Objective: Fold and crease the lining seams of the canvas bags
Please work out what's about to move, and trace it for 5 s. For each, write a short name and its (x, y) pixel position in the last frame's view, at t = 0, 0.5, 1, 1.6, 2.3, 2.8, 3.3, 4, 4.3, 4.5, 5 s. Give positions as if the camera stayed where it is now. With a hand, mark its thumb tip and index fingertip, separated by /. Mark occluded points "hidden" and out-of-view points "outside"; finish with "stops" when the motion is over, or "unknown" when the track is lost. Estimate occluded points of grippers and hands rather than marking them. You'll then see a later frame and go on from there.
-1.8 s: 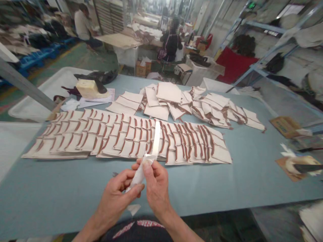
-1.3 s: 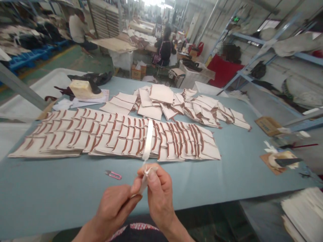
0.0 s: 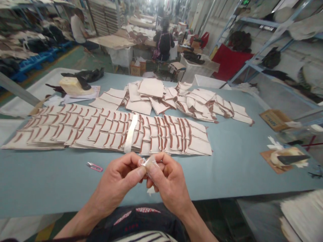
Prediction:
small white cloth strip: (150, 165) (144, 170) (141, 165) (145, 171) (147, 174) (144, 179) (132, 175) (128, 172) (129, 175) (127, 166) (141, 160)
left hand: (149, 169)/(142, 175) (138, 165)/(136, 174) (136, 165)/(138, 168) (138, 162)/(133, 180) (141, 165)/(137, 179) (137, 170)/(132, 187) (127, 174)/(126, 188) (122, 173)/(122, 186) (124, 166)/(128, 179) (115, 160)/(125, 173) (140, 167)/(140, 160)
right hand: (146, 161)/(146, 168) (144, 153)/(145, 165) (140, 155)/(142, 165) (140, 155)/(147, 167) (142, 162)/(148, 173) (136, 169)/(146, 180) (132, 174)/(136, 182) (126, 172)/(131, 178) (126, 166)/(131, 173) (125, 165)/(131, 173) (137, 148)/(139, 154)

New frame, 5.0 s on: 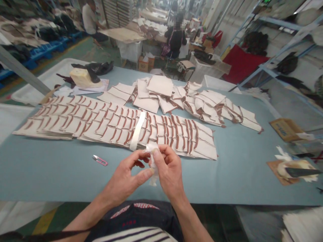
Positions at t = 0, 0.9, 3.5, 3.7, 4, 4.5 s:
small white cloth strip: (152, 160) (155, 156) hidden (112, 184) (126, 185) (130, 173)
cream canvas bag with brown lining: hidden hidden outside outside outside (90, 224)
left hand: (151, 168)/(150, 160) (152, 164)/(150, 177) outside outside outside (41, 231)/(71, 202)
right hand: (150, 149)/(151, 154) (158, 140)/(157, 145) unknown

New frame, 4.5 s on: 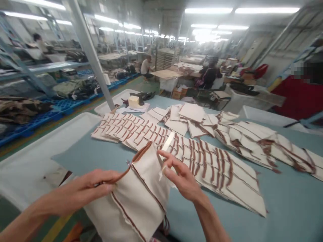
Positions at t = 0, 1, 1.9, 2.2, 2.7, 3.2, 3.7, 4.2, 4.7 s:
small white cloth strip: (165, 172) (109, 207) (141, 174) (140, 176) (139, 184) (134, 190) (140, 192) (139, 188) (142, 180)
cream canvas bag with brown lining: (134, 198) (111, 192) (127, 179) (129, 182) (126, 192) (121, 201) (121, 200) (123, 194) (124, 194)
left hand: (109, 188)/(123, 179) (104, 174)/(107, 171) (125, 176)/(123, 184) (131, 176)/(125, 187) (130, 179)/(125, 192) (126, 187)/(122, 200) (128, 191)/(127, 204) (128, 186)/(125, 200) (133, 174)/(124, 191)
right hand: (164, 170)/(164, 175) (115, 201)/(108, 212) (142, 170)/(147, 170) (139, 167)/(147, 171) (142, 181)/(144, 181) (132, 192)/(131, 194) (129, 191)/(134, 187) (135, 183)/(137, 179) (135, 177)/(140, 172)

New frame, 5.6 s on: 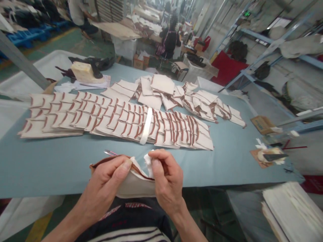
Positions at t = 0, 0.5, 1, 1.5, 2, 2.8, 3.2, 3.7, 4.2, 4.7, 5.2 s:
small white cloth strip: (149, 163) (146, 174) (142, 177) (141, 166) (140, 158) (146, 154) (145, 152) (143, 152) (143, 154) (144, 157) (141, 158)
cream canvas bag with brown lining: (131, 180) (126, 181) (128, 187) (128, 181) (129, 173) (135, 160) (132, 161) (129, 161) (129, 161) (126, 159) (126, 162)
left hand: (132, 160)/(132, 181) (132, 161)/(131, 181) (137, 171)/(139, 176) (132, 160)/(132, 170) (132, 161)/(139, 168) (138, 148)/(145, 152) (136, 147)/(144, 150) (135, 146)/(143, 148) (136, 153)/(139, 151) (138, 155)/(138, 154) (134, 158)/(138, 158)
right hand: (155, 160)/(147, 160) (146, 167)/(146, 157) (145, 166)/(146, 152) (135, 162)/(136, 156) (142, 149)/(143, 156) (145, 146)/(144, 153) (141, 146)/(141, 151) (141, 145)/(140, 151) (139, 146)/(138, 153) (140, 148)/(139, 156) (138, 152)/(142, 158)

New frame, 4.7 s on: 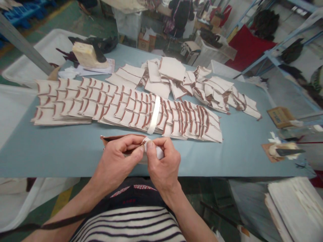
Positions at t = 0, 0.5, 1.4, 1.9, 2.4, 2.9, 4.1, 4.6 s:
small white cloth strip: (155, 151) (153, 152) (152, 158) (149, 166) (150, 180) (143, 182) (140, 179) (142, 175)
cream canvas bag with brown lining: (137, 152) (137, 155) (148, 181) (137, 170) (145, 172) (152, 179) (151, 184) (155, 180)
left hand: (150, 149)/(149, 147) (145, 151)/(148, 151) (140, 151)/(139, 150) (138, 151)/(141, 152) (143, 156)/(148, 162) (136, 153)/(138, 154) (133, 156)/(133, 156) (134, 149)/(133, 155)
right hand: (151, 140)/(150, 148) (149, 144)/(152, 150) (158, 166)/(166, 182) (151, 187)/(152, 204) (138, 166)/(141, 141) (139, 153)/(160, 157) (143, 157)/(150, 158) (144, 152)/(151, 154)

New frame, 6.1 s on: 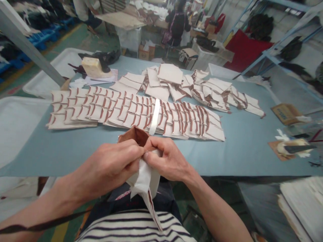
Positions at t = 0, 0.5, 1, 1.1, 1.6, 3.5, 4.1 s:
small white cloth strip: (142, 180) (145, 178) (145, 177) (144, 177) (141, 182) hidden (147, 170)
cream canvas bag with brown lining: (145, 173) (148, 174) (149, 169) (149, 169) (146, 169) (146, 151) (145, 150)
left hand: (135, 156)/(137, 167) (132, 160)/(157, 152) (142, 150)/(134, 164) (143, 151)/(131, 167) (140, 156)/(132, 168) (152, 178)/(136, 191) (130, 141)/(131, 143)
right hand: (146, 156)/(148, 158) (150, 156)/(149, 159) (156, 161)/(152, 165) (155, 161)/(151, 165) (146, 155)/(151, 166) (149, 174)/(163, 189) (161, 134)/(169, 143)

